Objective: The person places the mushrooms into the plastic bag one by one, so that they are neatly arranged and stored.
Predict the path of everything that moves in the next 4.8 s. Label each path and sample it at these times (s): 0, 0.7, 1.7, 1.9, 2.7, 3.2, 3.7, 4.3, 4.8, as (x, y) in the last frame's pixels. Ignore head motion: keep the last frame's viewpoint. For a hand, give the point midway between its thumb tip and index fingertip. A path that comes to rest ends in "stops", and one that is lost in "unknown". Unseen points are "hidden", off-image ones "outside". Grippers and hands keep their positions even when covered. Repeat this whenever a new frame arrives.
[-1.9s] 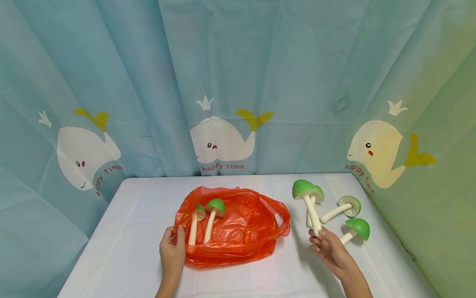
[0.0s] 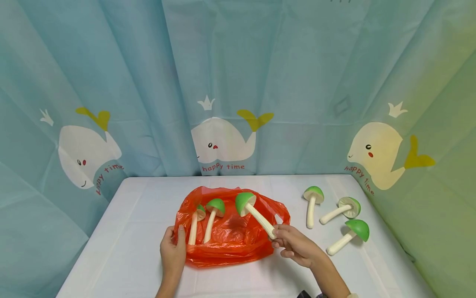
green-capped toy mushroom: (253, 211) (243, 208) (235, 209) (235, 209) (229, 218) stops
right hand: (271, 235) (252, 224) (235, 223) (235, 222) (228, 227) (226, 227) (236, 223) (260, 224) (299, 221)

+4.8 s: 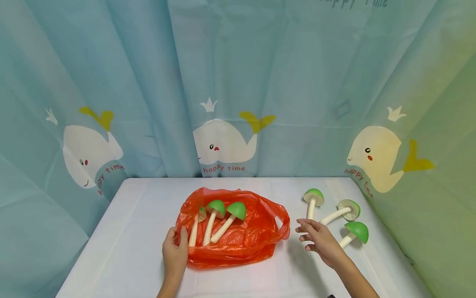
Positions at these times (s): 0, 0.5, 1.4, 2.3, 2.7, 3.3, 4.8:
green-capped toy mushroom: (312, 204) (312, 204) (312, 204) (314, 205) (317, 204) (317, 204) (302, 182)
right hand: (299, 222) (320, 227) (313, 226) (311, 226) (310, 222) (313, 219) (298, 205)

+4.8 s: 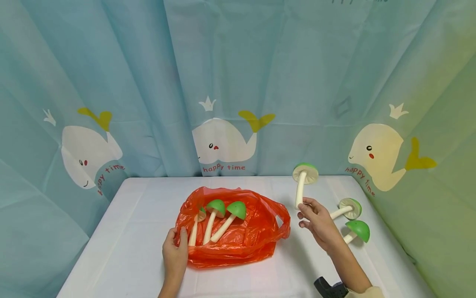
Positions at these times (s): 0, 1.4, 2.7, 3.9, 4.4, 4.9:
green-capped toy mushroom: (302, 181) (254, 207) (255, 214) (249, 218) stops
right hand: (298, 204) (261, 234) (250, 230) (243, 229) (266, 224) (304, 224)

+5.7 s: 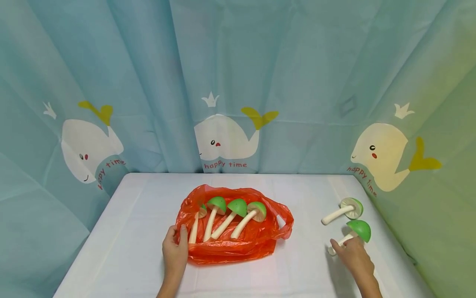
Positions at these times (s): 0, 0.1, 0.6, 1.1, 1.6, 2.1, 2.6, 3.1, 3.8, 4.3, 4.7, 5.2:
green-capped toy mushroom: (353, 235) (353, 235) (353, 235) (352, 235) (356, 236) (355, 232) (360, 233) (362, 234) (354, 215) (335, 203) (320, 193) (286, 190)
right hand: (337, 246) (336, 247) (336, 252) (335, 253) (337, 255) (344, 256) (353, 255) (360, 253) (350, 239) (331, 226) (316, 217) (287, 222)

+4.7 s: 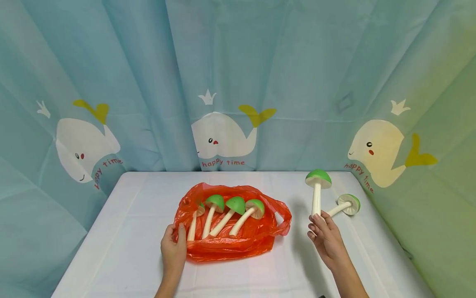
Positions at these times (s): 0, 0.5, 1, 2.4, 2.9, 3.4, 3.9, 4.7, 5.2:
green-capped toy mushroom: (318, 190) (284, 187) (242, 203) (215, 222) (216, 240) (216, 240) (216, 233) stops
left hand: (181, 227) (179, 226) (178, 225) (177, 225) (178, 226) (178, 226) (174, 225) (174, 226) (172, 228)
right hand: (314, 214) (285, 219) (259, 228) (239, 235) (244, 229) (237, 231) (240, 231) (322, 212) (334, 220)

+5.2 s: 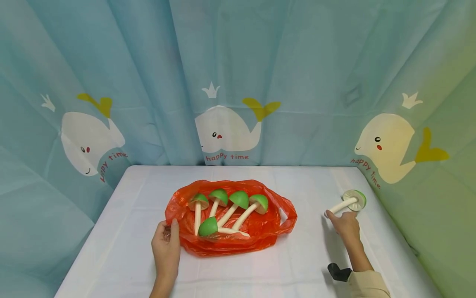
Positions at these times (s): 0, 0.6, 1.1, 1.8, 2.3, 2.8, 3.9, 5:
green-capped toy mushroom: (347, 203) (347, 202) (349, 202) (349, 204) (336, 190) (309, 179) (242, 200) (229, 212)
right hand: (338, 216) (333, 220) (335, 221) (341, 214) (333, 203) (314, 200) (264, 213) (250, 217)

